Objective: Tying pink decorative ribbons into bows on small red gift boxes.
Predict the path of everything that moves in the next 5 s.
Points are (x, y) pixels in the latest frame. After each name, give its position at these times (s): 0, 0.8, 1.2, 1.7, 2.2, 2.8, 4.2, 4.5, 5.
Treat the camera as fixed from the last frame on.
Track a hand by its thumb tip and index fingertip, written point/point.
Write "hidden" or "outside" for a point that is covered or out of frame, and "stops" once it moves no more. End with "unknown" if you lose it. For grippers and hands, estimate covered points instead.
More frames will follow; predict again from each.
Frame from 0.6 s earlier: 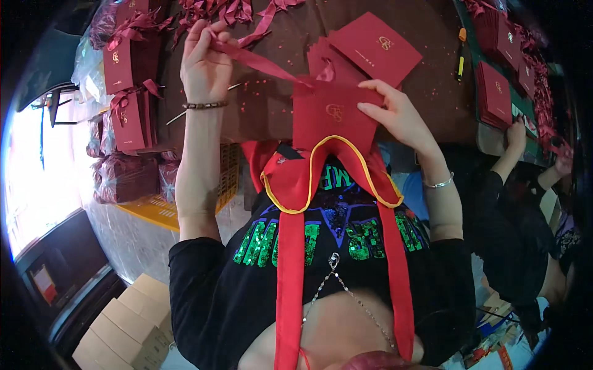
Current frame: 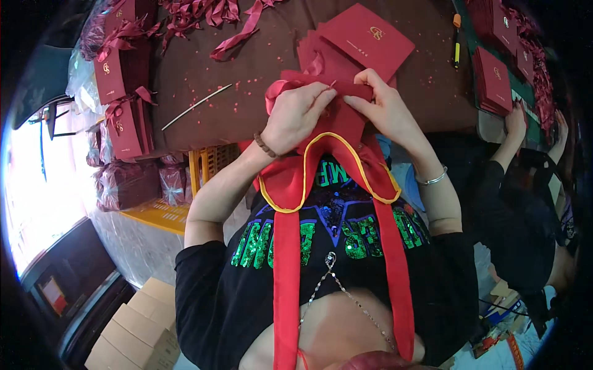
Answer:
red paper gift bag with gold logo: (335, 113) (341, 116) (344, 116) (348, 123) (348, 125) (332, 130) (305, 125) (301, 122) (352, 118)
pink satin ribbon: (275, 92) (272, 96) (275, 93) (283, 94) (281, 95) hidden (314, 85) (306, 69) (370, 54)
left hand: (332, 98)/(332, 93) (338, 99)/(327, 98) (341, 99)/(330, 98) (348, 100)/(338, 99) (346, 104)/(340, 101) (340, 110)/(333, 94) (321, 54)/(318, 60) outside/(307, 5) (338, 65)/(335, 46)
right hand: (349, 100)/(354, 83) (355, 101)/(355, 87) (358, 104)/(356, 93) (359, 107)/(360, 98) (362, 110)/(360, 100) (355, 117)/(347, 105) (332, 123)/(336, 98) (336, 129)/(337, 99) (352, 90)/(364, 58)

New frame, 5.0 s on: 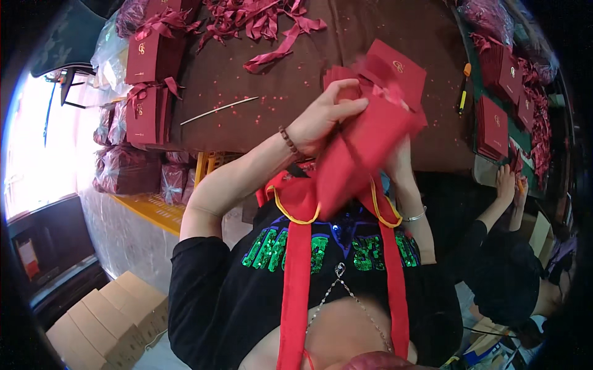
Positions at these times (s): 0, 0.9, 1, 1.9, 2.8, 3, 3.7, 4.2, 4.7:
red paper gift bag with gold logo: (363, 148) (348, 136) (348, 136) (347, 141) (351, 145) (351, 145) (350, 150) (350, 151) (335, 158)
pink satin ribbon: (277, 52) (277, 52) (277, 52) (231, 81) (301, 91) (303, 90) (309, 93) (309, 94) (316, 139)
left hand: (361, 99)/(359, 81) (325, 116)/(328, 98) (317, 100)/(320, 83) (288, 60)/(282, 57) (338, 113)/(341, 109) (339, 115)/(343, 112) (343, 111)/(346, 107) (342, 122)/(340, 119) (334, 117)/(330, 116)
right hand: (367, 123)/(383, 96) (368, 118)/(366, 107) (368, 119)/(366, 110) (361, 122)/(365, 110) (361, 122)/(359, 105) (361, 122)/(358, 104) (361, 127)/(358, 109) (359, 130)/(354, 112) (349, 138)/(351, 127)

